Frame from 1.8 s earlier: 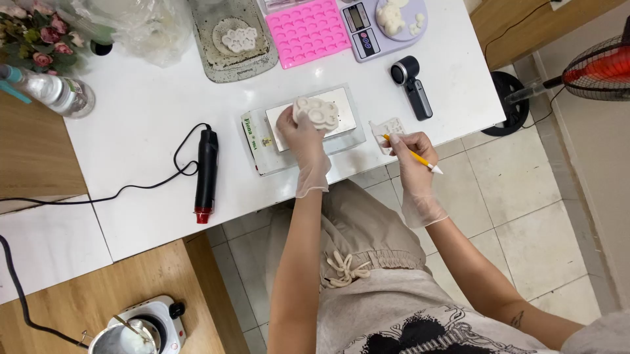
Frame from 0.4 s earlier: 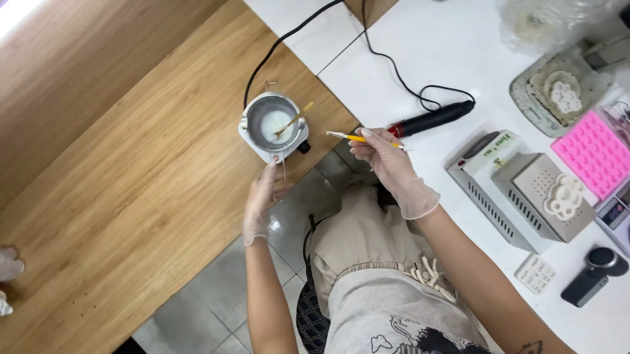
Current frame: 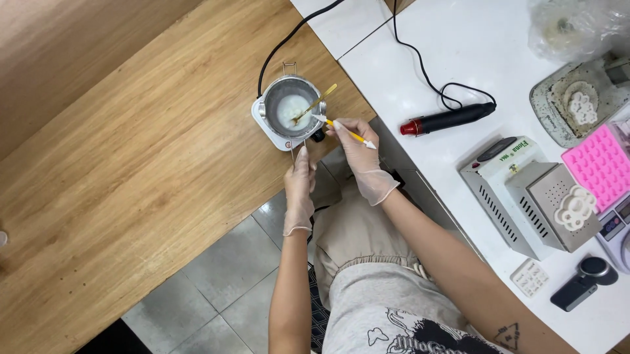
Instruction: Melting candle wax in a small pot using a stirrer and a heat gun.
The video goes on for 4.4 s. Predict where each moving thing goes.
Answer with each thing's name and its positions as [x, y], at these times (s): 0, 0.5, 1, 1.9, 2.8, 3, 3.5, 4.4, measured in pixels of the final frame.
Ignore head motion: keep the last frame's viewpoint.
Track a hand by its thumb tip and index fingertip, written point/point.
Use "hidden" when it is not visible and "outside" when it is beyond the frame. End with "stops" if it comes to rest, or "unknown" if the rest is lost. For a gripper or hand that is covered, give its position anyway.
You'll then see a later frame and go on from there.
yellow sculpting tool with white tips: [345, 131] [343, 140] [353, 141] [355, 125] [381, 139] [418, 158] outside outside
left hand: [302, 148]/[314, 166] [299, 145]/[308, 167] [299, 142]/[307, 166] [299, 139]/[305, 163] [301, 144]/[308, 163] [304, 144]/[312, 158] [396, 114]/[392, 116] [534, 130]/[515, 128]
right hand: [336, 123]/[339, 123] [332, 137]/[336, 134] [340, 133]/[342, 135] [355, 110]/[352, 123] [377, 132]/[377, 137] [420, 152]/[411, 157] outside outside

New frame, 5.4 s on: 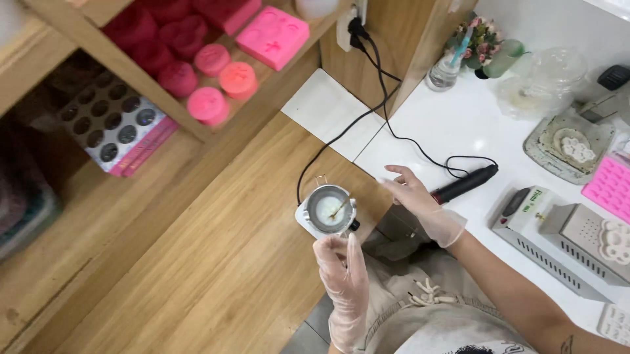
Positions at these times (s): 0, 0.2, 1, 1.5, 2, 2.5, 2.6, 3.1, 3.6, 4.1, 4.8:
thin gold stirring spoon: [339, 208] [339, 208] [324, 231] [304, 227] [298, 224] [297, 223] [297, 222] [301, 221] [299, 233] [283, 231] [295, 228]
small metal melting pot with wire handle: [330, 208] [330, 208] [330, 208] [294, 229] [291, 230] [288, 232] stops
left hand: [354, 239]/[343, 241] [333, 257]/[316, 260] [344, 270]/[343, 267] [319, 259]/[294, 251] [312, 261]/[290, 253] [310, 264]/[287, 255] [309, 264]/[287, 255] [308, 263]/[285, 255] stops
right hand: [382, 182]/[386, 168] [340, 195]/[354, 179] [329, 216]/[325, 218] [305, 221]/[302, 224] [301, 223]/[299, 222] [303, 225]/[301, 225] [303, 223]/[301, 224] [303, 222]/[306, 222] [291, 220]/[299, 228] [279, 219]/[280, 223] [291, 217]/[296, 224]

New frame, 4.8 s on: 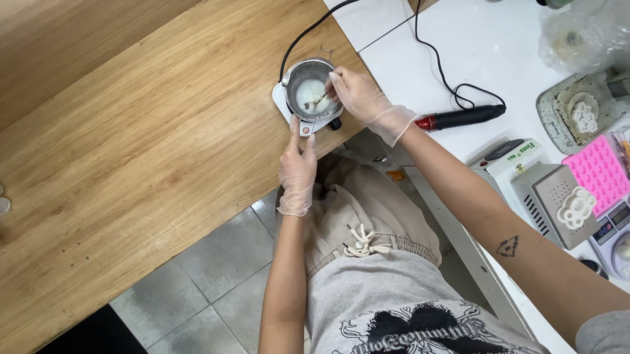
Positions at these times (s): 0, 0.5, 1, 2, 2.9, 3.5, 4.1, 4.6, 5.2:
thin gold stirring spoon: [326, 93] [327, 85] [327, 86] [323, 87] [321, 85] [323, 89] [345, 88] [347, 86] [341, 75]
right hand: [331, 75]/[329, 89] [328, 84]/[326, 86] [329, 80]/[328, 76] [326, 88]/[326, 85] [326, 88]/[323, 84] [327, 91]/[325, 87] [359, 85]/[349, 84] [360, 83]/[350, 82] [366, 68]/[352, 68]

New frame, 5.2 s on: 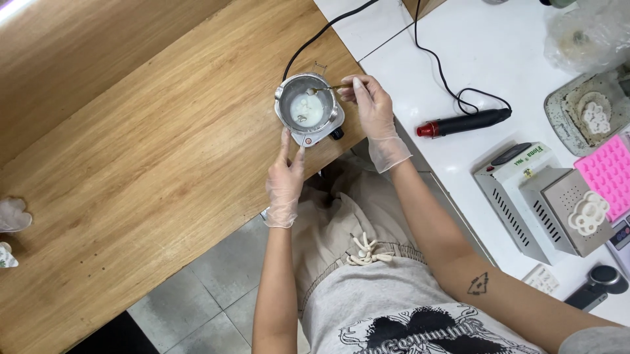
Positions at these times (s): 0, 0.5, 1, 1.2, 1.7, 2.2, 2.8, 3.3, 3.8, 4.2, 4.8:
thin gold stirring spoon: [334, 88] [336, 89] [341, 88] [341, 87] [340, 99] [338, 100] [337, 102] [337, 102] [339, 104] [337, 108] [320, 94]
left hand: [303, 151]/[287, 130] [307, 149]/[280, 127] [246, 166]/[251, 158] [279, 196]/[298, 175] [292, 159]/[314, 142] [295, 154]/[313, 141] [297, 152]/[316, 139] [298, 152]/[316, 140] [277, 172]/[287, 171] [266, 176]/[276, 169] [293, 154]/[270, 140]
right hand: [357, 80]/[344, 81] [360, 79]/[349, 83] [367, 79]/[354, 82] [370, 79]/[359, 81] [367, 91]/[356, 92] [364, 92]/[354, 93] [362, 95]/[353, 95] [362, 95]/[351, 96] [362, 98]/[352, 100] [355, 103]/[346, 102] [329, 93]/[323, 90]

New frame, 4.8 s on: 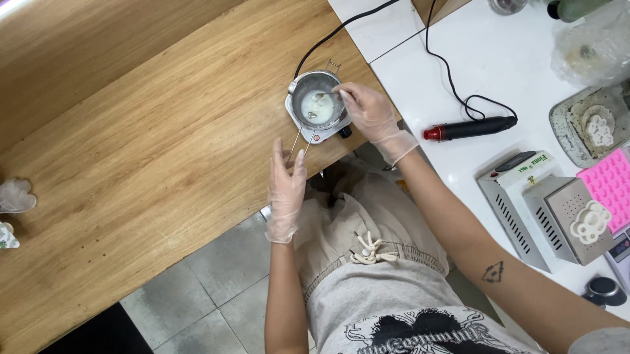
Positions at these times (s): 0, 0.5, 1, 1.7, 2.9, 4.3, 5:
thin gold stirring spoon: [332, 93] [326, 88] [326, 87] [329, 87] [330, 85] [319, 90] [312, 91]
left hand: [302, 153]/[279, 138] [308, 154]/[294, 129] [306, 157]/[293, 135] stops
right hand: [342, 93]/[336, 90] [330, 90]/[330, 88] [327, 87]/[330, 85] [328, 83]/[334, 87] [336, 67]/[336, 79] [318, 82]/[319, 88] [312, 82]/[315, 87]

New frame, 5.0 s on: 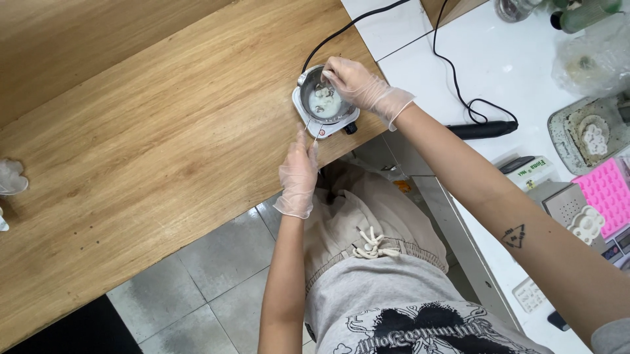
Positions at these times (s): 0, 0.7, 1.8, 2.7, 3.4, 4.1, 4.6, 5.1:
thin gold stirring spoon: [325, 81] [324, 79] [324, 79] [318, 87] [317, 94] [320, 91] [324, 93] [332, 103]
right hand: [326, 72]/[328, 77] [328, 64]/[330, 73] [328, 68]/[326, 75] [318, 78]/[322, 84] [322, 82]/[323, 89] [330, 77]/[328, 86] [334, 83]/[329, 91] [339, 91]/[332, 101]

